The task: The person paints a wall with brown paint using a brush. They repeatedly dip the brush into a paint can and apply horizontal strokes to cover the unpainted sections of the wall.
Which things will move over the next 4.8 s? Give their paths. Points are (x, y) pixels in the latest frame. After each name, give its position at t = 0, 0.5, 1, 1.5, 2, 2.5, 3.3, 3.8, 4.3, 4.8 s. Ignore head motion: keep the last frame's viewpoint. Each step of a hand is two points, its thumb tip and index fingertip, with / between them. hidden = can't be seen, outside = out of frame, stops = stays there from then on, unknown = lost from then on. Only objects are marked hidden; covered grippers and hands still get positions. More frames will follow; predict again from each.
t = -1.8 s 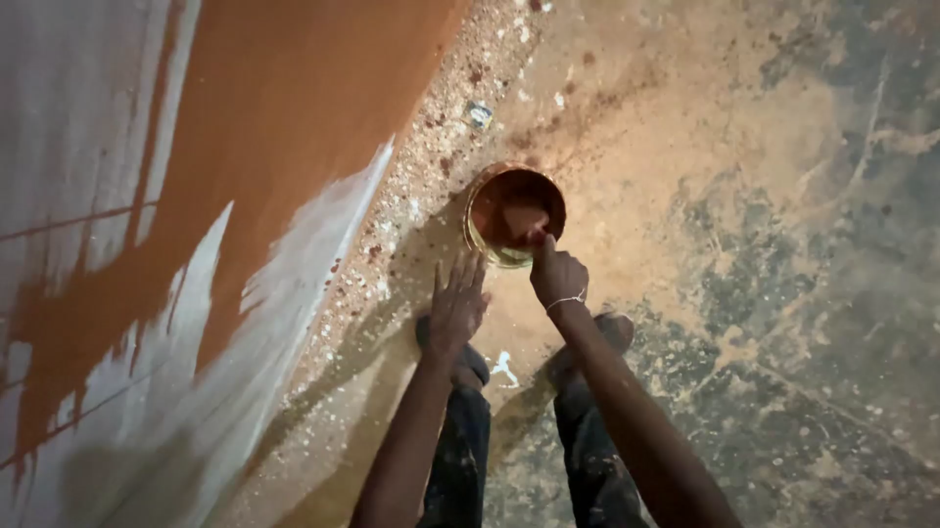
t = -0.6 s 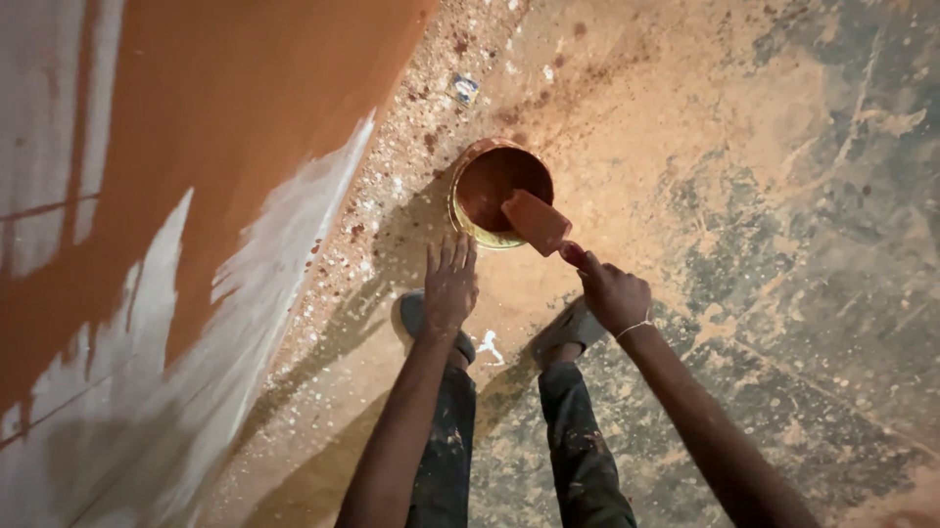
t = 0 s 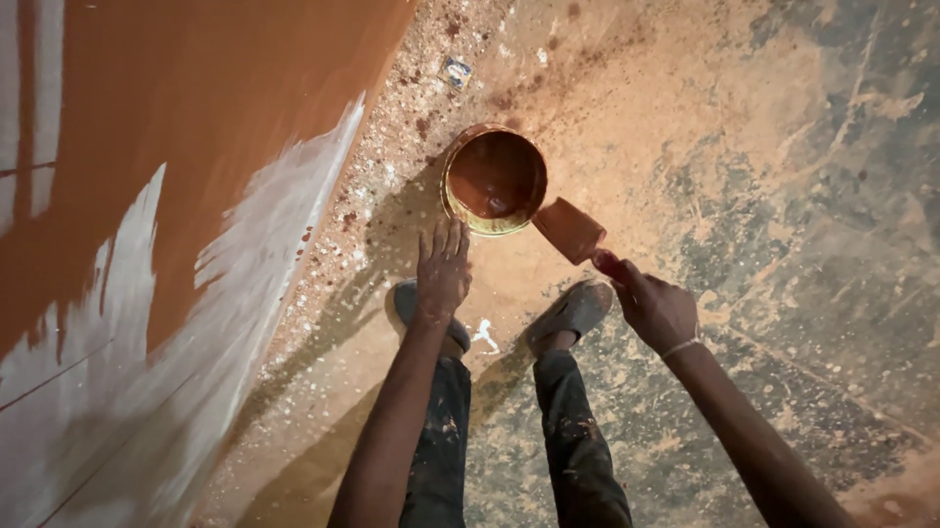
paintbrush with red handle: (592, 252) (569, 232) (588, 233) (627, 242) (502, 234) (117, 274) hidden hidden hidden hidden
left hand: (470, 264)/(464, 222) (472, 269)/(466, 222) (474, 268)/(470, 223) (489, 261)/(473, 212) (375, 260)/(281, 222) outside outside outside outside outside
right hand: (617, 285)/(612, 256) (612, 244)/(596, 264) (627, 268)/(628, 256) (651, 282)/(662, 264) (553, 301)/(543, 299) (261, 414)/(240, 355) unknown

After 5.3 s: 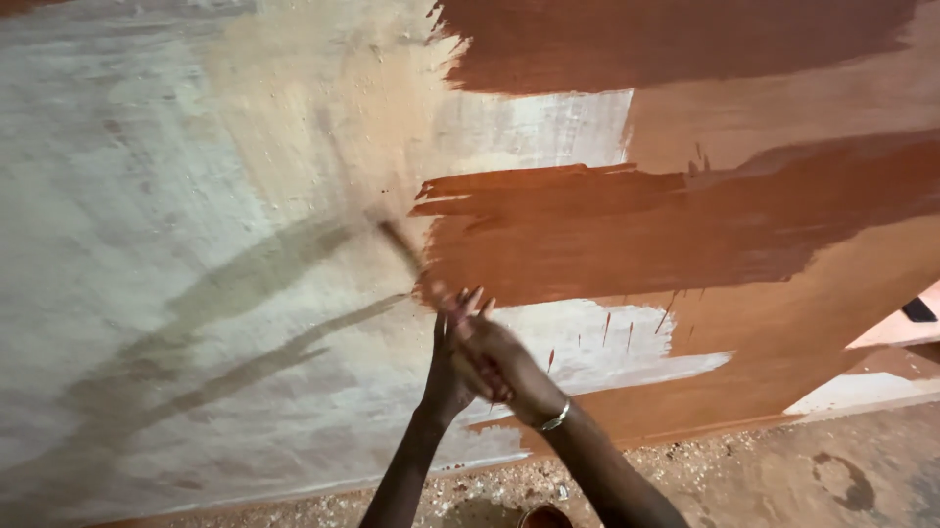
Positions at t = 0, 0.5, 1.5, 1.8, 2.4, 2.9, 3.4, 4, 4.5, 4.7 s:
paintbrush with red handle: (439, 296) (453, 278) (670, 261) (520, 261) (616, 247) (745, 251) (676, 253) (600, 255) (556, 262) (472, 281)
left hand: (494, 343)/(464, 291) (503, 348)/(474, 299) (529, 329)/(518, 289) (529, 334)/(526, 291) (537, 330)/(526, 290) (548, 332)/(540, 292) (568, 333)/(562, 294) (564, 335)/(557, 296) (540, 347)/(533, 304) (503, 340)/(487, 294)
right hand: (475, 322)/(480, 349) (475, 317)/(489, 348) (664, 288)/(662, 316) (556, 301)/(546, 326) (618, 279)/(614, 312) (737, 276)/(730, 305) (687, 283)/(675, 301) (629, 301)/(619, 311) (567, 299)/(565, 322) (511, 315)/(505, 331)

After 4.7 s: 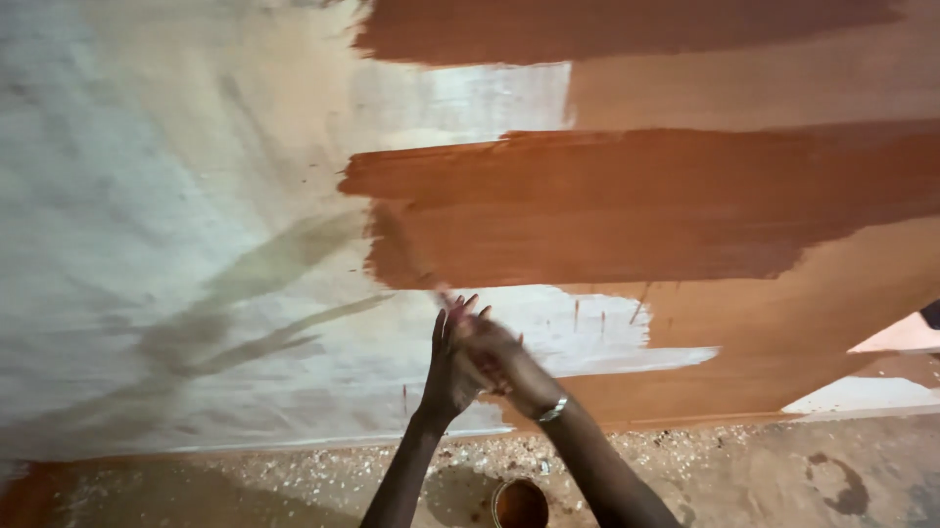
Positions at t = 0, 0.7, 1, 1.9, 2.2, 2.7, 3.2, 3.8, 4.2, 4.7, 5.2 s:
paintbrush with red handle: (436, 289) (396, 302) (564, 296) (421, 320) (578, 297) (516, 308) (709, 301) (723, 302) (436, 298) (570, 235) (644, 257)
left hand: (475, 348)/(462, 300) (433, 366)/(432, 316) (442, 364)/(431, 325) (463, 379)/(452, 333) (473, 366)/(465, 327) (515, 365)/(511, 326) (531, 361)/(527, 323) (531, 360)/(525, 323) (517, 355)/(511, 319) (488, 348)/(483, 313) (471, 352)/(465, 315)
right hand: (477, 323)/(471, 339) (429, 343)/(423, 355) (550, 320)/(548, 356) (444, 366)/(440, 379) (589, 321)/(582, 340) (542, 351)/(538, 372) (696, 330)/(685, 356) (700, 329)/(683, 346) (480, 339)/(473, 351) (566, 265)/(570, 302) (626, 278)/(616, 309)

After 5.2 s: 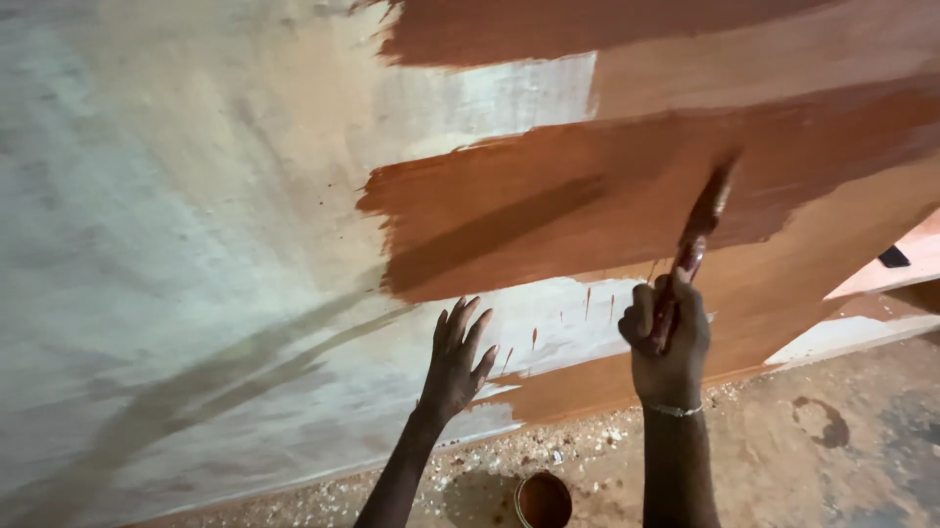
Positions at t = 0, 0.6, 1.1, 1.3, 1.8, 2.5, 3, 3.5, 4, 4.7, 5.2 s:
paintbrush with red handle: (692, 246) (596, 240) (430, 276) (599, 255) (422, 306) (493, 312) (430, 343) (554, 310) (663, 301) (694, 311) (537, 292)
left hand: (496, 348)/(489, 311) (486, 354)/(479, 318) (481, 367)/(469, 322) (477, 358)/(468, 323) (483, 377)/(474, 337) (475, 375)/(467, 339) (478, 387)/(470, 342) (481, 377)/(473, 344) (497, 368)/(492, 334) (524, 363)/(518, 331) (517, 358)/(511, 324)
right hand: (673, 268)/(664, 299) (596, 274)/(600, 305) (474, 312)/(480, 342) (594, 291)/(595, 327) (468, 350)/(453, 364) (510, 350)/(509, 368) (461, 374)/(470, 402) (555, 347)/(536, 357) (659, 338)/(644, 343) (681, 341)/(668, 358) (558, 335)/(563, 359)

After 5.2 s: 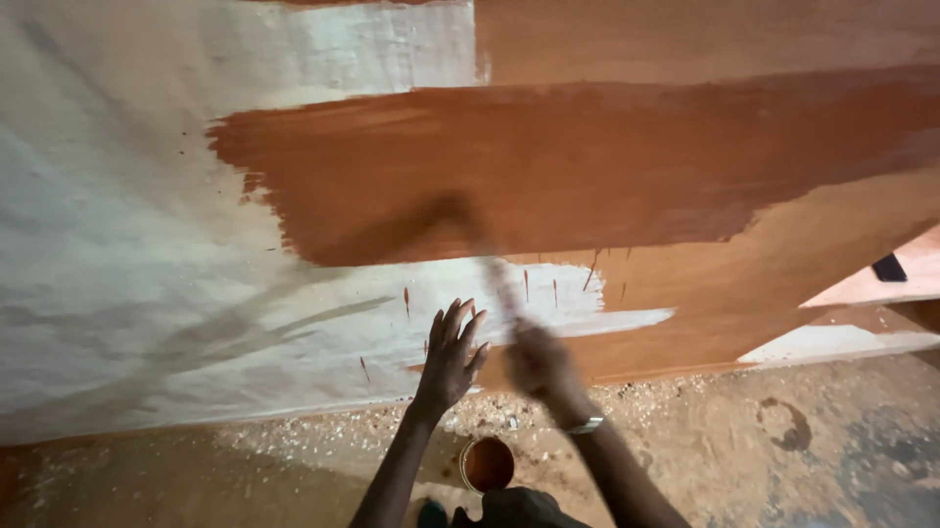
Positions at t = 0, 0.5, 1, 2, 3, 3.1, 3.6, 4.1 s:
paintbrush with red handle: (498, 279) (420, 286) (609, 214) (328, 252) (687, 195) (683, 189) (727, 201) (572, 229)
left hand: (487, 345)/(480, 311) (485, 339)/(467, 295) (482, 342)/(479, 309) (441, 336)/(437, 278) (479, 323)/(474, 288) (488, 322)/(484, 288) (537, 313)/(535, 277) (561, 314)/(557, 280)
right hand: (521, 322)/(526, 347) (466, 336)/(444, 324) (600, 258)/(593, 285) (391, 303)/(394, 327) (682, 232)/(662, 255) (672, 231)/(659, 261) (734, 242)/(711, 255) (637, 273)/(631, 302)

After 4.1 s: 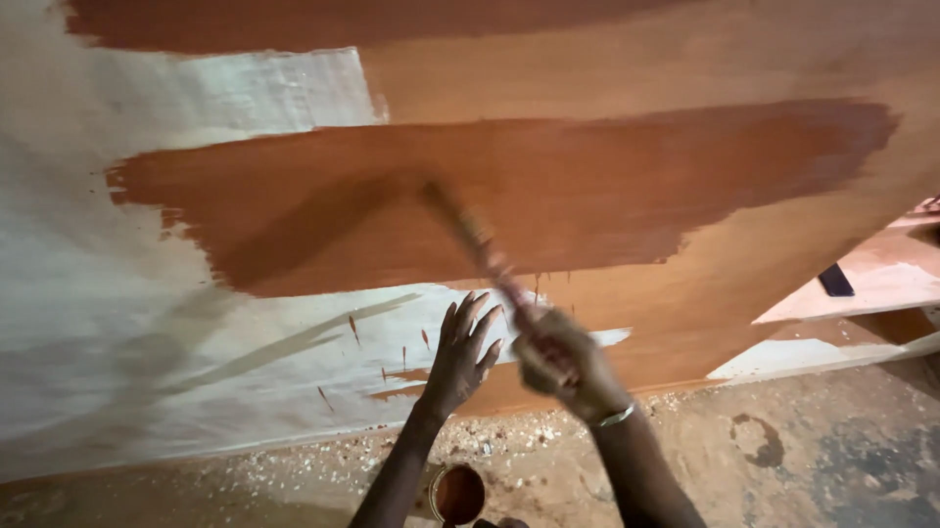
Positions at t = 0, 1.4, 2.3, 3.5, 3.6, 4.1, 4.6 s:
paintbrush with red handle: (489, 263) (494, 293) (656, 318) (518, 310) (630, 304) (510, 290) (497, 288)
left hand: (500, 342)/(496, 308) (496, 352)/(494, 318) (483, 357)/(480, 323) (480, 361)/(478, 329) (482, 361)/(481, 331) (508, 362)/(511, 332) (536, 357)/(536, 326)
right hand: (551, 307)/(546, 336) (528, 346)/(523, 363) (650, 353)/(629, 358) (551, 348)/(548, 366) (633, 345)/(626, 366) (547, 344)/(547, 367) (546, 336)/(545, 367)

